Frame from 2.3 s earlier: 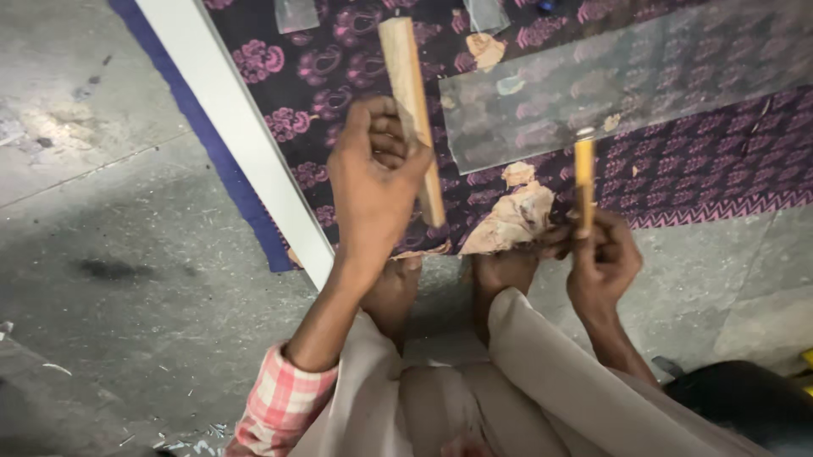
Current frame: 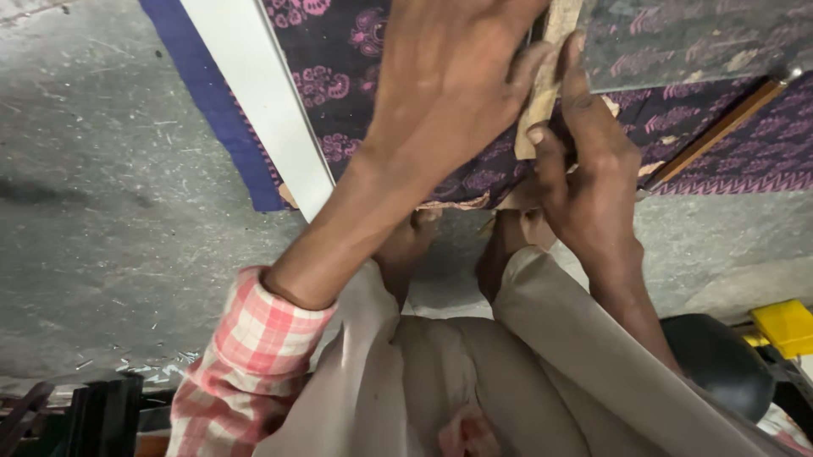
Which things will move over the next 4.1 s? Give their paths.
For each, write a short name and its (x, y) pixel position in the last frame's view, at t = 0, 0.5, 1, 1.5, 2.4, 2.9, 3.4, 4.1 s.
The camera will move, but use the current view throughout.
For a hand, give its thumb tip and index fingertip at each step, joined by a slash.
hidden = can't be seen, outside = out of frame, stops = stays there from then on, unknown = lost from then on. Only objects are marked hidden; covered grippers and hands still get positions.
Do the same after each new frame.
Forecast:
wooden straightedge stick: (549, 63) (545, 64) (544, 56) (543, 48) (551, 65) (550, 64) (564, 0) outside
yellow-handled glass cutter: (718, 132) (718, 132) (718, 132) (718, 132) (639, 266) (645, 247) (632, 135) (587, 80)
right hand: (547, 128)/(580, 50) (540, 123)/(575, 48) (534, 122)/(558, 31) (708, 130)/(739, 140) (689, 301)/(653, 250) (646, 229)/(674, 172) (629, 159)/(660, 50) (586, 95)/outside

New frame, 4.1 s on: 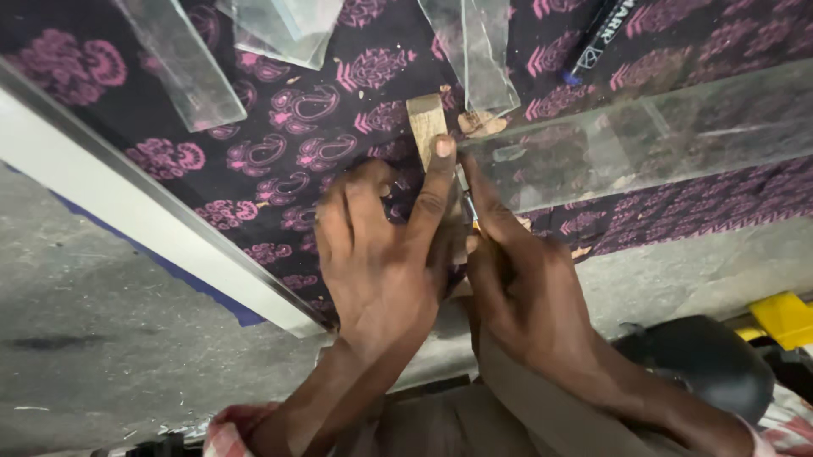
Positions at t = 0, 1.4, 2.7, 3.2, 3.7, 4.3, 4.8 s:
wooden straightedge stick: (442, 178) (427, 155) (415, 150) (424, 171) (439, 290) (462, 336) (466, 361)
yellow-handled glass cutter: (480, 235) (480, 234) (474, 221) (488, 252) (493, 302) (482, 282) (473, 265)
left hand: (450, 226)/(446, 147) (424, 199)/(438, 141) (400, 196)/(430, 137) (428, 201)/(439, 147) (445, 235)/(449, 155) (445, 238)/(451, 160) (441, 236)/(456, 182)
right hand: (481, 250)/(482, 160) (474, 234)/(466, 157) (464, 216)/(458, 155) (471, 239)/(466, 197) (484, 291)/(485, 250) (485, 306)/(484, 261) (482, 298)/(472, 261)

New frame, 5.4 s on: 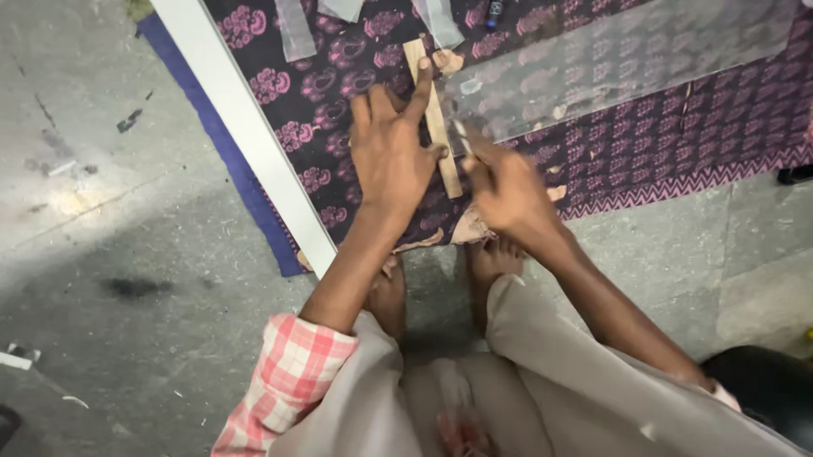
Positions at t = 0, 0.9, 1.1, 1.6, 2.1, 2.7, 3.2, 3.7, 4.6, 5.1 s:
wooden straightedge stick: (434, 119) (433, 118) (409, 109) (409, 109) (409, 109) (409, 109) (409, 109) (409, 109) (488, 101) (525, 102)
yellow-handled glass cutter: (471, 159) (526, 166) (551, 218) (603, 199) (483, 195) (476, 201) (471, 196) (475, 207) (635, 132) (635, 132)
long clear glass sheet: (612, 66) (612, 66) (612, 66) (598, 67) (590, 73) (600, 76) (610, 38) (610, 38) (610, 38) (589, 73)
small glass offcut strip: hidden hidden hidden hidden hidden hidden (418, 60) (411, 2) stops
left hand: (438, 154)/(425, 68) (427, 148)/(417, 73) (373, 118)/(362, 79) (434, 126)/(407, 109) (449, 129)/(444, 134) (454, 130)/(449, 138) (394, 89)/(391, 92) (376, 27)/(372, 26) (466, 114)/(451, 102) (448, 126)/(436, 123)
right hand: (477, 166)/(462, 128) (525, 173)/(523, 130) (541, 207)/(545, 168) (564, 233)/(558, 225) (487, 213)/(472, 203) (481, 216)/(466, 206) (479, 218)/(466, 208) (480, 222)/(468, 214) (550, 163)/(570, 124) (493, 160)/(526, 131)

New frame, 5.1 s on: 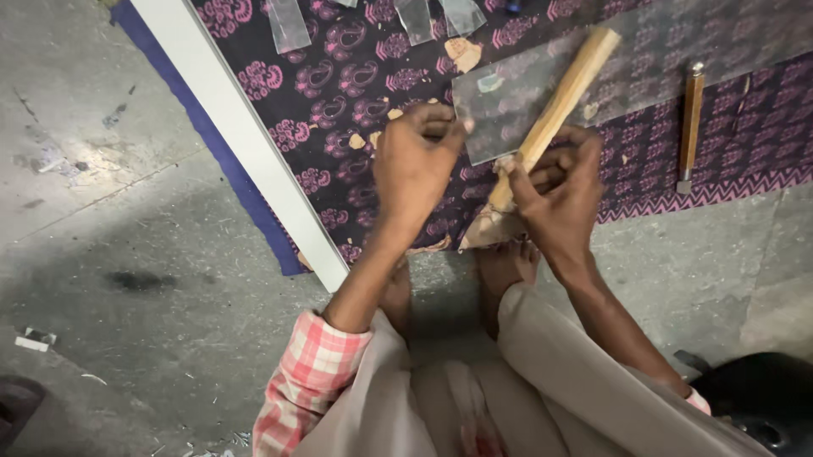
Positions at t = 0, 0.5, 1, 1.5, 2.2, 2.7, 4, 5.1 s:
wooden straightedge stick: (554, 117) (467, 137) (447, 120) (440, 145) (443, 152) (446, 156) (450, 167) (450, 184)
yellow-handled glass cutter: (691, 128) (691, 128) (691, 128) (691, 128) (691, 128) (691, 128) hidden (534, 219)
long clear glass sheet: (635, 66) (617, 77) (588, 101) stops
left hand: (464, 126)/(451, 120) (444, 141)/(442, 132) (471, 166)/(420, 84) (421, 155)/(422, 111) (464, 174)/(454, 132) (458, 170)/(443, 115) (462, 167)/(437, 140) (465, 168)/(435, 135)
right hand: (514, 164)/(553, 133) (487, 195)/(489, 149) (486, 189)/(482, 154) (487, 194)/(492, 156) (490, 195)/(491, 192) (478, 184)/(480, 171) (671, 147)/(683, 143) (537, 210)/(519, 178)

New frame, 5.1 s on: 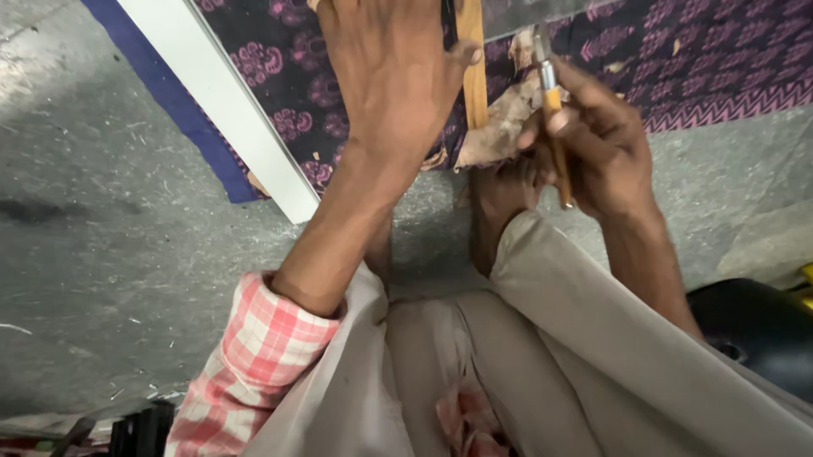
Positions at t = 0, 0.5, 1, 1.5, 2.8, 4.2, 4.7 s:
wooden straightedge stick: (471, 38) (466, 35) (464, 39) (463, 43) (457, 29) stops
yellow-handled glass cutter: (554, 121) (563, 127) (657, 128) (606, 137) (607, 114) (631, 111) (556, 34)
left hand: (471, 47)/outside (459, 51)/outside (462, 50)/outside (463, 50)/outside (458, 43)/outside (459, 50)/outside (430, 45)/outside
right hand: (558, 110)/(539, 65) (549, 159)/(573, 77) (638, 81)/(645, 58) (585, 84)/(618, 46) (572, 66)/(589, 57) (580, 54)/(571, 52) outside

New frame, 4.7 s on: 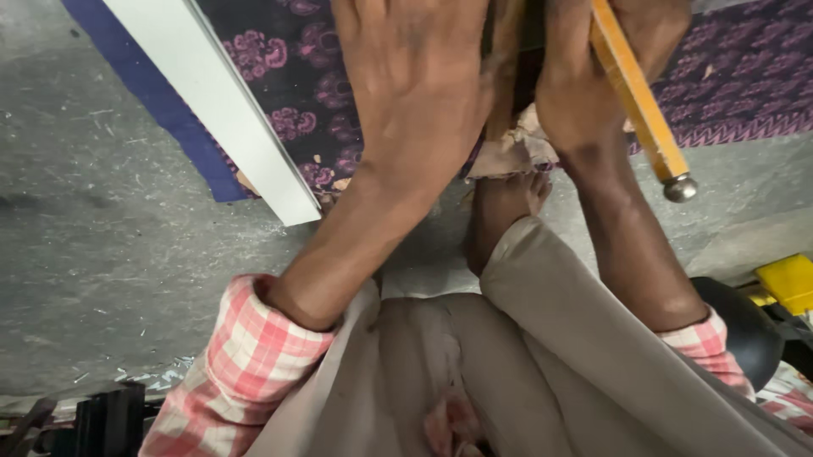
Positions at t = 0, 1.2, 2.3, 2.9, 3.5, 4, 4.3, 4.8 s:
wooden straightedge stick: (504, 44) outside outside outside outside stops
yellow-handled glass cutter: (625, 70) (632, 70) (606, 39) (611, 41) (576, 41) (573, 34) (577, 23) (577, 30)
left hand: (468, 47)/outside (478, 59)/outside (459, 17)/outside (511, 16)/outside outside outside outside outside
right hand: outside/(581, 8) outside outside outside outside outside stops

